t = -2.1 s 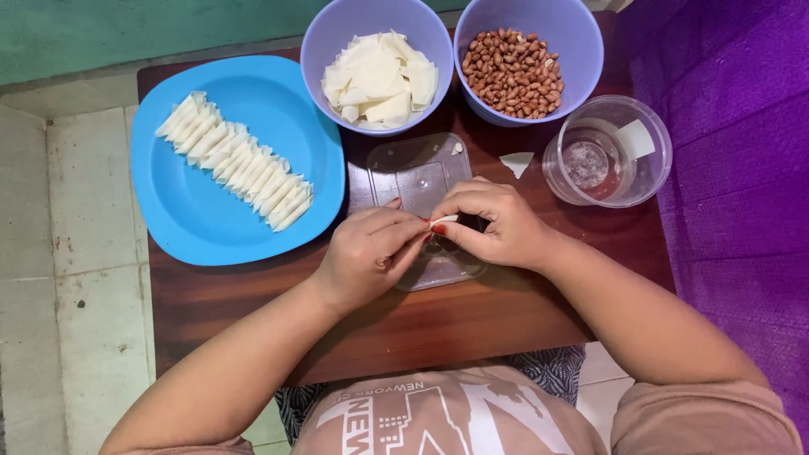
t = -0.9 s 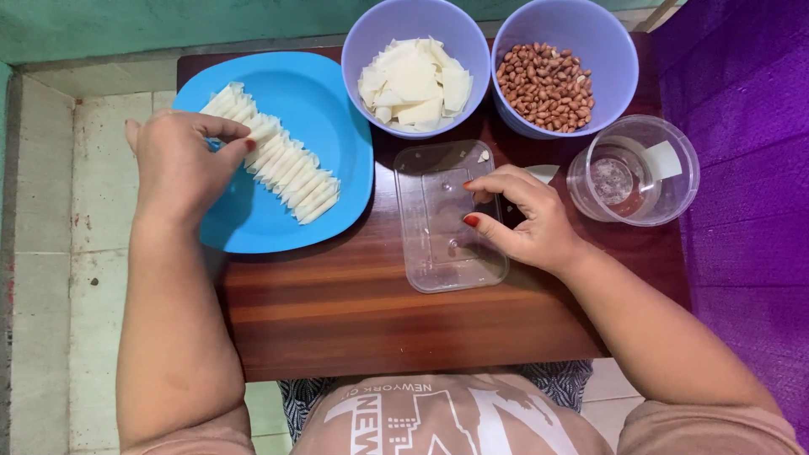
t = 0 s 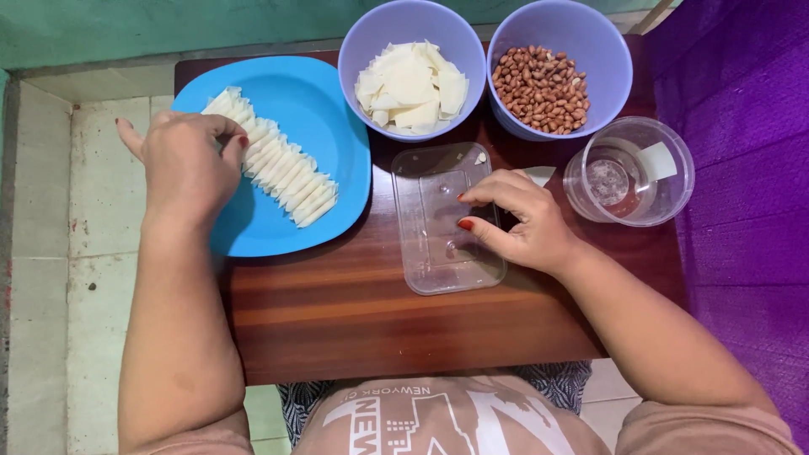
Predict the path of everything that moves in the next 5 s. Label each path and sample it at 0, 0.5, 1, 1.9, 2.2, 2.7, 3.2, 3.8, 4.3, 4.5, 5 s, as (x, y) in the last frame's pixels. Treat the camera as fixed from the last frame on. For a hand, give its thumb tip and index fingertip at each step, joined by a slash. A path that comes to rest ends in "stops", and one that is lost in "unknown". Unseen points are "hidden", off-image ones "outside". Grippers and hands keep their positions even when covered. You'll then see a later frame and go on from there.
small white pastry roll with peanut filling: (247, 134) (250, 136) (252, 136) (233, 120) (250, 132) (257, 140) (277, 127) (454, 232) (453, 236) (455, 226) (451, 224)
left hand: (238, 142)/(239, 141) (241, 144)/(241, 142) (244, 144)/(242, 139) (222, 126)/(221, 123) (241, 137)/(232, 132) (253, 151)/(243, 140) (276, 131)/(264, 136) (460, 241)/(457, 225) (439, 251)/(444, 238) (450, 246)/(452, 242) (447, 245)/(448, 244)
right hand: (467, 223)/(466, 202) (465, 227)/(466, 213) (465, 227)/(465, 214) (465, 226)/(465, 214) (466, 225)/(465, 215) (466, 225)/(465, 215) (467, 227)/(466, 217) (469, 212)/(467, 211) (459, 229)/(455, 223) (467, 213)/(458, 209) (454, 218)/(454, 215)

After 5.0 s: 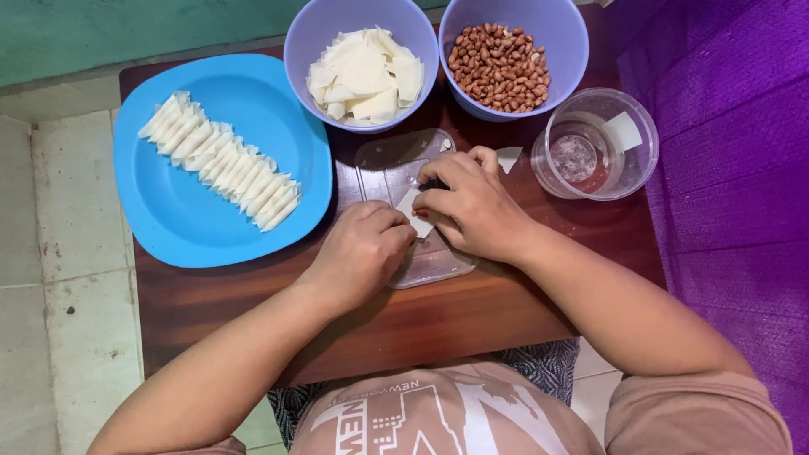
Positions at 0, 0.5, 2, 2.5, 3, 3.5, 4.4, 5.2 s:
right hand: (419, 207)/(420, 205) (418, 217)/(425, 216) (424, 233)/(429, 228) (430, 232)/(426, 228) (424, 233)/(428, 229) (427, 232)/(432, 228) (441, 216)/(431, 220) (433, 226)/(436, 220)

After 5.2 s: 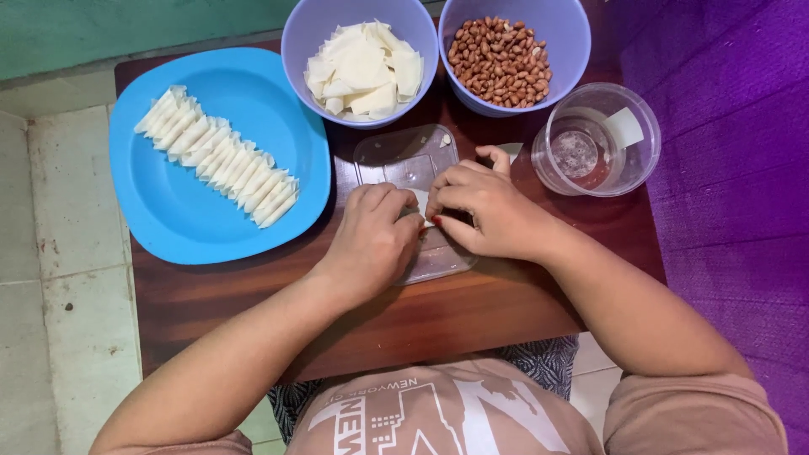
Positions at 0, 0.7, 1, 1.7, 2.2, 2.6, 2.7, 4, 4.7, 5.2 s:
left hand: (425, 223)/(424, 219) (428, 226)/(424, 221) (425, 223)/(422, 217) (422, 215)/(418, 216) (423, 215)/(418, 216) (425, 214)/(416, 214) (425, 210)/(415, 213) (422, 203)/(414, 207) (424, 209)/(417, 210) (422, 205)/(411, 206)
right hand: (437, 222)/(440, 215) (437, 224)/(440, 217) (446, 207)/(434, 210) (434, 217)/(437, 208) (435, 216)/(440, 209) (447, 205)/(435, 203) (444, 208)/(437, 202) (433, 213)/(438, 206) (432, 214)/(438, 209) (428, 217)/(439, 206)

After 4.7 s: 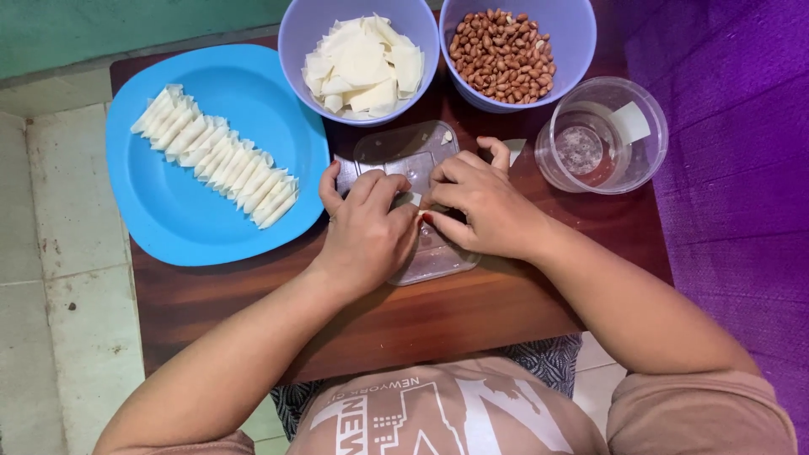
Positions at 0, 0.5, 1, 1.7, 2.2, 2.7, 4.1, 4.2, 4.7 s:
small white pastry roll with peanut filling: (417, 210) (417, 208) (416, 208) (417, 206) (416, 206) (422, 211) (407, 243) (408, 243) (381, 245)
left hand: (419, 208)/(411, 210) (417, 205)/(406, 206) (413, 201)/(395, 209) (415, 199)/(407, 203) (416, 201)/(408, 200) (413, 213)/(411, 214) (395, 255)/(398, 247) (391, 258)/(392, 248) (401, 256)/(393, 239)
right hand: (428, 213)/(434, 207) (424, 215)/(434, 205) (427, 212)/(434, 205) (423, 207)/(429, 203) (422, 203)/(426, 201) (417, 216)/(424, 205) (398, 252)/(403, 253) (397, 255)/(403, 254) (397, 242)/(395, 256)

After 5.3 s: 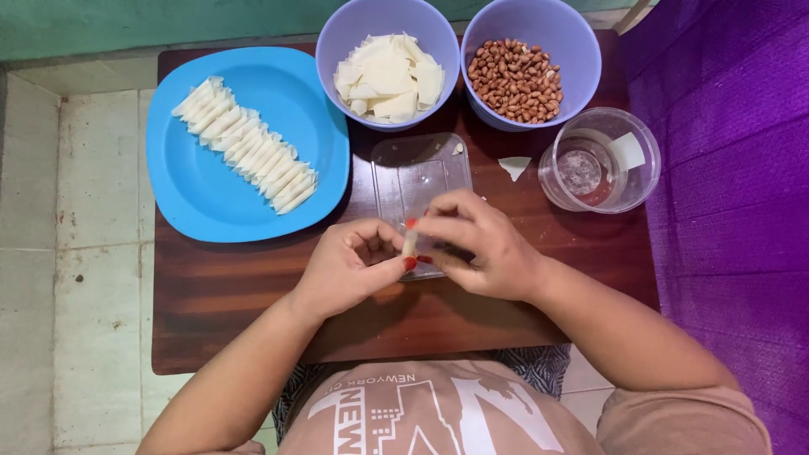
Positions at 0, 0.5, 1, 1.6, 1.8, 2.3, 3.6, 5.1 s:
small white pastry roll with peanut filling: (410, 243) (409, 259) (379, 229) (215, 113) (217, 112) (220, 112) (227, 114) (227, 113)
left hand: (407, 265)/(404, 255) (411, 274)/(411, 259) (387, 246)/(391, 218) (209, 124)/(211, 109) (216, 123)/(213, 108) (221, 116)/(222, 108) (212, 114)/(218, 109) (213, 118)/(221, 119)
right hand: (429, 252)/(414, 223) (421, 249)/(412, 249) (414, 235)/(405, 223) (423, 227)/(416, 219) (423, 229)/(416, 221) (421, 233)/(417, 228) (422, 236)/(419, 235) (430, 238)/(428, 235)

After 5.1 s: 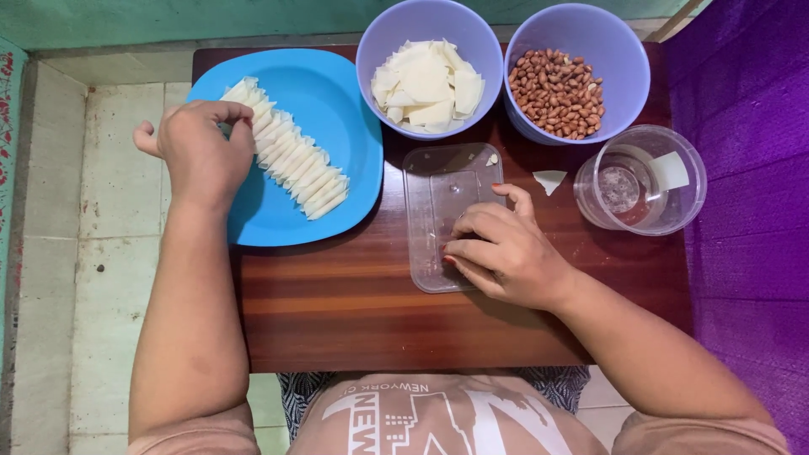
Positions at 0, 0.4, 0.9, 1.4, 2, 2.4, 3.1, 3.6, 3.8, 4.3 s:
left hand: (242, 122)/(249, 123) (247, 122)/(250, 120) (243, 123)/(254, 121) (248, 132)/(259, 121) (232, 141)/(259, 111) (235, 152)/(255, 126) (331, 140)/(335, 123) (393, 101)/(396, 100) (390, 91)/(394, 103) (421, 193)/(434, 188)
right hand: (455, 254)/(454, 251) (454, 254)/(452, 251) (454, 251)/(455, 247) (454, 252)/(454, 248) (453, 249)/(453, 246) (458, 251)/(457, 244) (461, 248)/(459, 243) (464, 244)/(464, 241) (465, 245)/(466, 243) (490, 218)/(484, 211)

